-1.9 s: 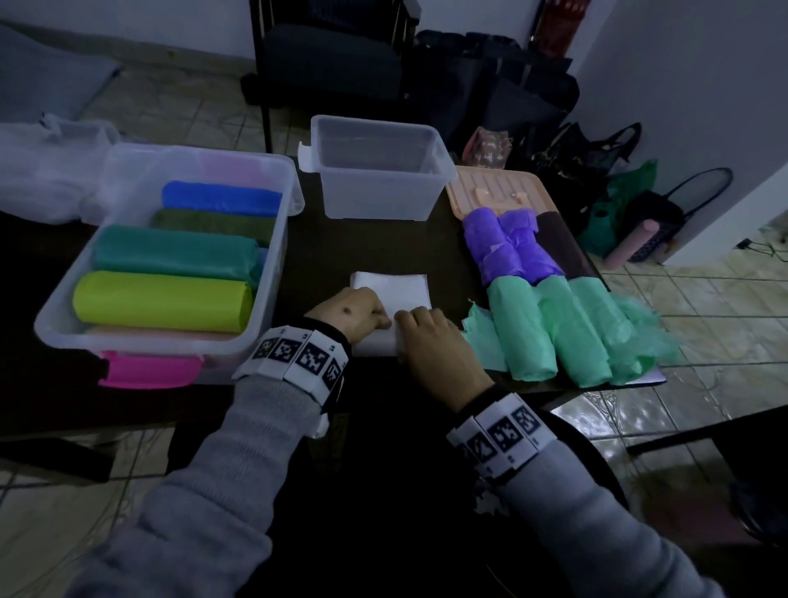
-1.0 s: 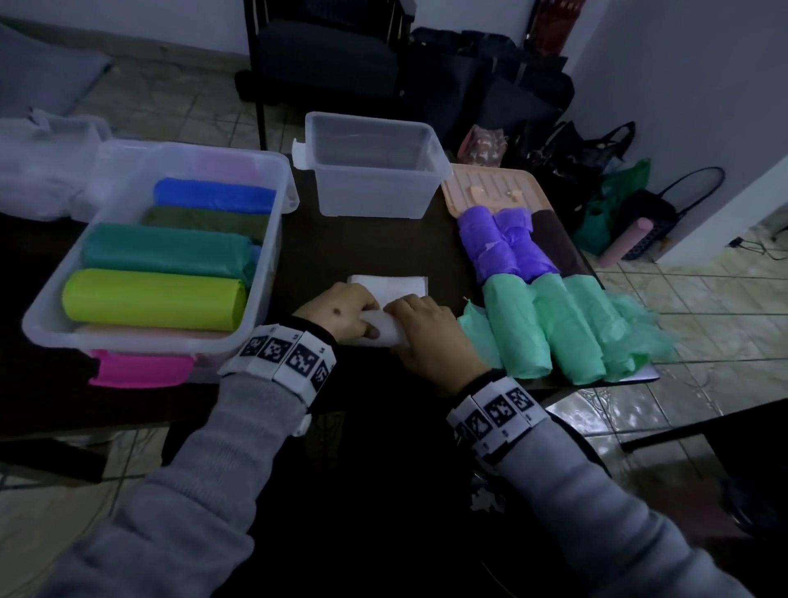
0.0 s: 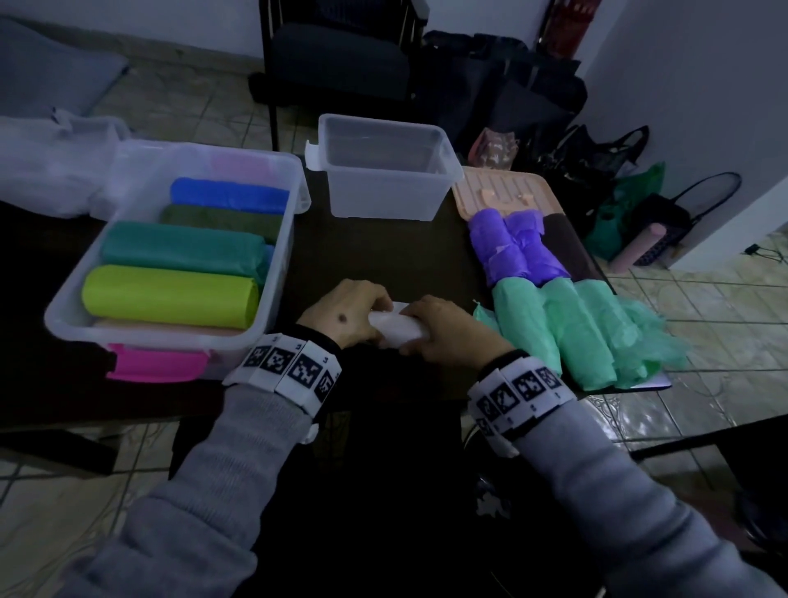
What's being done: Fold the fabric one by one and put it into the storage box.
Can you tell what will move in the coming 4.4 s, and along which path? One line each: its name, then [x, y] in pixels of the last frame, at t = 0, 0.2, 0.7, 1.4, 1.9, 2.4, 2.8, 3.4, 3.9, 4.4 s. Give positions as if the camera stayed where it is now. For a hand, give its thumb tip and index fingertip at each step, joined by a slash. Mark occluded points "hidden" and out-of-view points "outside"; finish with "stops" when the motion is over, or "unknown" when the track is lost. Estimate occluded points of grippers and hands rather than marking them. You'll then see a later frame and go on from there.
white fabric roll: [396, 327] [399, 325] [397, 324] [322, 187] [224, 215] [230, 226] [209, 226] [194, 218] stops
mint green fabric roll: [526, 322] [526, 322] [526, 322] [526, 322] [526, 322] [526, 322] [526, 322] [526, 322] [526, 322] [543, 338]
left hand: [386, 340]/[391, 304] [389, 336]/[392, 309] [388, 330]/[391, 307] [216, 90]/[193, 59] [125, 170]/[137, 215] [146, 187]/[131, 208] [157, 192]/[124, 213] [164, 180]/[120, 196] [423, 278]/[399, 250] [398, 343]/[376, 307]
right hand: [402, 347]/[396, 317] [398, 343]/[397, 316] [390, 354]/[396, 321] [302, 196]/[320, 167] [184, 202]/[204, 205] [190, 191]/[202, 210] [154, 228]/[174, 185] [168, 193]/[187, 167] [469, 272]/[486, 255] [481, 327]/[504, 291]

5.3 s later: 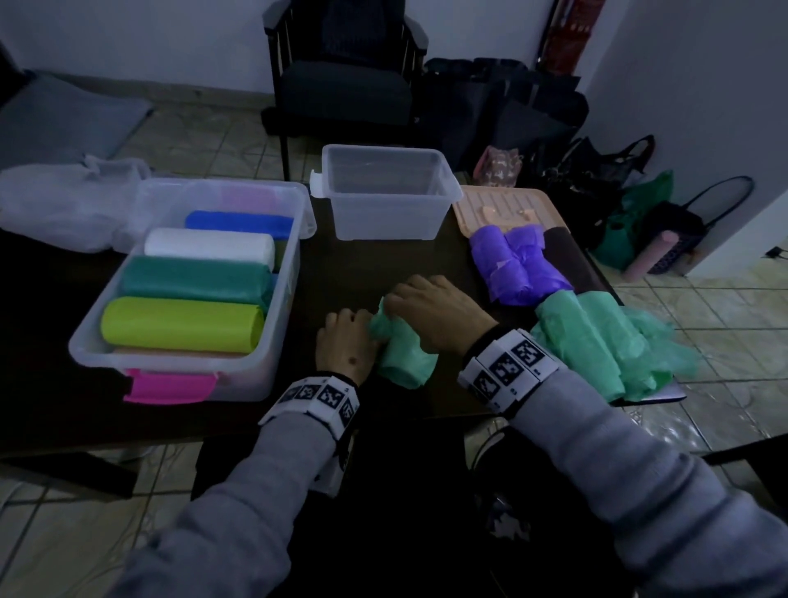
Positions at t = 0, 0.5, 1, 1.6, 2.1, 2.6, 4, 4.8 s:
mint green fabric roll: [405, 348] [414, 353] [415, 351] [412, 361] [412, 364] [408, 357] [395, 364] [401, 369]
left hand: [375, 334]/[367, 322] [396, 319]/[384, 307] [389, 258]/[355, 255] [391, 304]/[367, 297] [388, 261]/[373, 264] [385, 228]/[365, 229] [394, 312]/[386, 315] [389, 335]/[376, 361]
right hand: [413, 333]/[380, 305] [443, 379]/[415, 339] [417, 376]/[400, 333] [418, 387]/[395, 344] [411, 400]/[385, 359] [409, 394]/[386, 353] [394, 397]/[385, 354] [407, 410]/[417, 363]

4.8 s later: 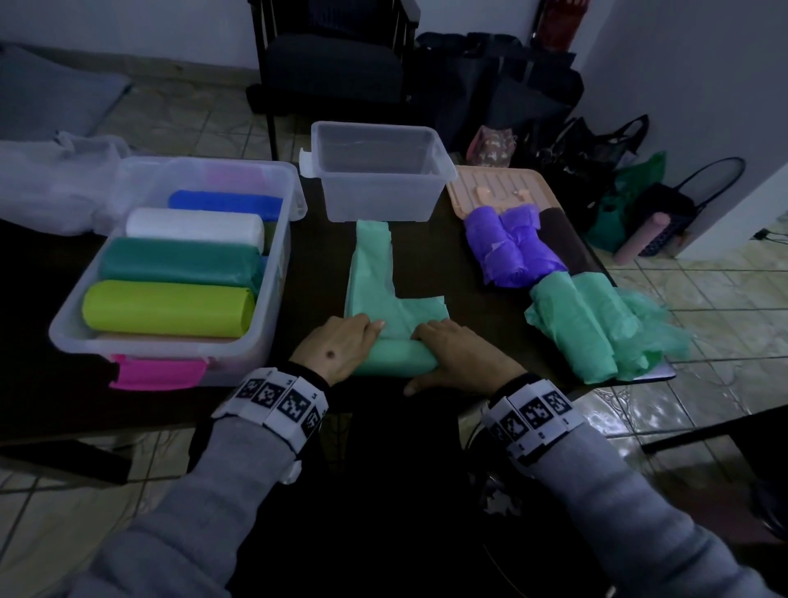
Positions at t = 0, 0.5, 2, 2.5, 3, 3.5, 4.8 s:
mint green fabric roll: [398, 351] [402, 343] [392, 334] [384, 319] [388, 312] [384, 321] [407, 322]
left hand: [384, 318]/[371, 344] [411, 359]/[399, 335] [379, 357]/[375, 307] [378, 320]/[364, 303] [371, 334]/[380, 290] [364, 337]/[372, 302] [367, 299]/[369, 279]
right hand: [403, 393]/[412, 346] [403, 384]/[411, 327] [396, 361]/[393, 330] [394, 341]/[386, 307] [392, 336]/[386, 286] [389, 350]/[383, 303] [381, 304]/[390, 284]

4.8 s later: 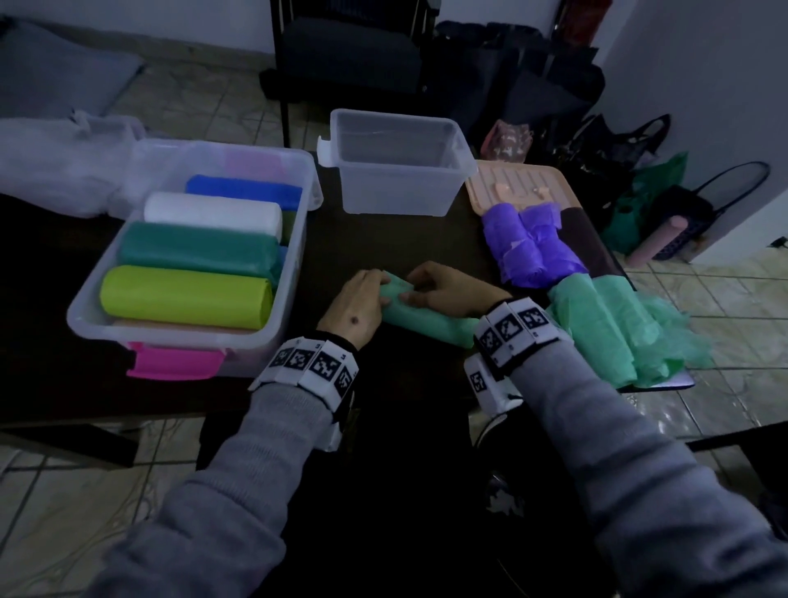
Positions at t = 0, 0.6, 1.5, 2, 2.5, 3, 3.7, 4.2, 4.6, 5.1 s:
mint green fabric roll: [422, 318] [392, 306] [191, 92] [205, 170] [198, 181] [196, 177] [206, 178] stops
left hand: [383, 294]/[386, 273] [383, 302]/[392, 285] [139, 135]/[144, 148] [173, 124]/[179, 172] [186, 167]/[179, 186] [190, 174]/[166, 181] [173, 185]/[148, 212] [152, 226]/[120, 231] [143, 194]/[107, 186] [414, 319]/[385, 290]
right hand: [398, 299]/[407, 279] [383, 341]/[395, 293] [168, 120]/[191, 69] [190, 198]/[204, 158] [183, 189]/[205, 166] [186, 220]/[224, 166] [297, 170]/[319, 170] [285, 189]/[275, 199] [271, 188]/[253, 199] [468, 166]/[468, 184]

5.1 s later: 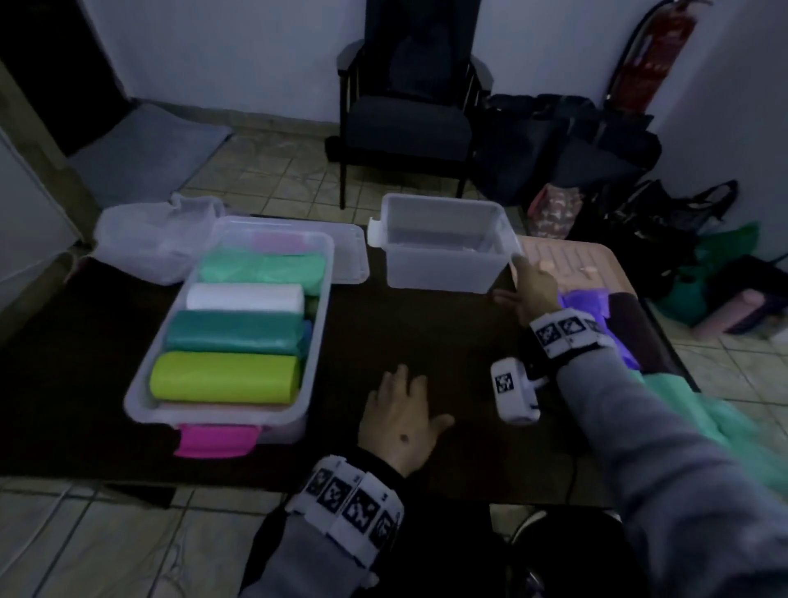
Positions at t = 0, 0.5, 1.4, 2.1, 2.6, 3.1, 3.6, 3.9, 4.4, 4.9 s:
small clear plastic box: [445, 242] [444, 246] [431, 296] stops
purple fabric roll: [584, 314] [584, 314] [584, 314] [530, 326] [507, 387] [499, 404] [501, 441] [502, 445] [520, 438] [515, 438]
left hand: [448, 413]/[421, 376] [425, 426]/[398, 380] [460, 436]/[433, 387] [460, 438]/[434, 388] [446, 424]/[429, 385] [443, 386]/[443, 375] [500, 402]/[479, 392] [530, 412]/[488, 388] [547, 350]/[538, 332] [564, 305]/[532, 287]
right hand: [510, 256]/[510, 269] [482, 258]/[489, 260] [523, 307]/[527, 315] [511, 360]/[550, 335] [518, 410]/[533, 380] [494, 443]/[498, 384] [486, 464]/[489, 404] [490, 469]/[488, 418] [496, 489]/[493, 424] [486, 480]/[489, 423]

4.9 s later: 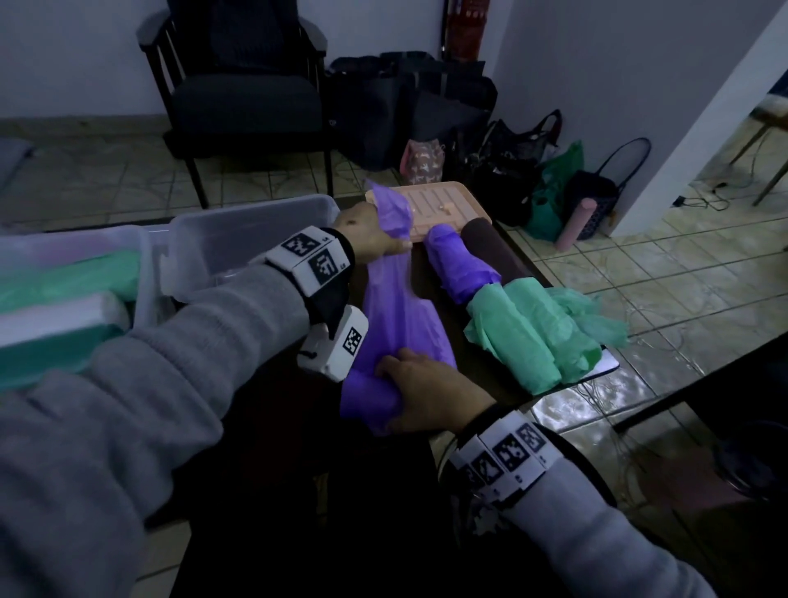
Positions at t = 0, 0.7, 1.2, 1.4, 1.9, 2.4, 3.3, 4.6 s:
left hand: [410, 237]/[381, 229] [397, 277]/[374, 267] [396, 347]/[375, 338] [394, 331]/[375, 313] [384, 317]/[363, 306] [390, 336]/[396, 314] [376, 380]/[391, 360] [376, 381]/[385, 346]
right hand: [382, 427]/[377, 373] [386, 425]/[381, 362] [400, 424]/[392, 370] [407, 421]/[389, 370] [413, 430]/[394, 374] [411, 419]/[402, 371] [423, 422]/[416, 376] [398, 387]/[399, 353]

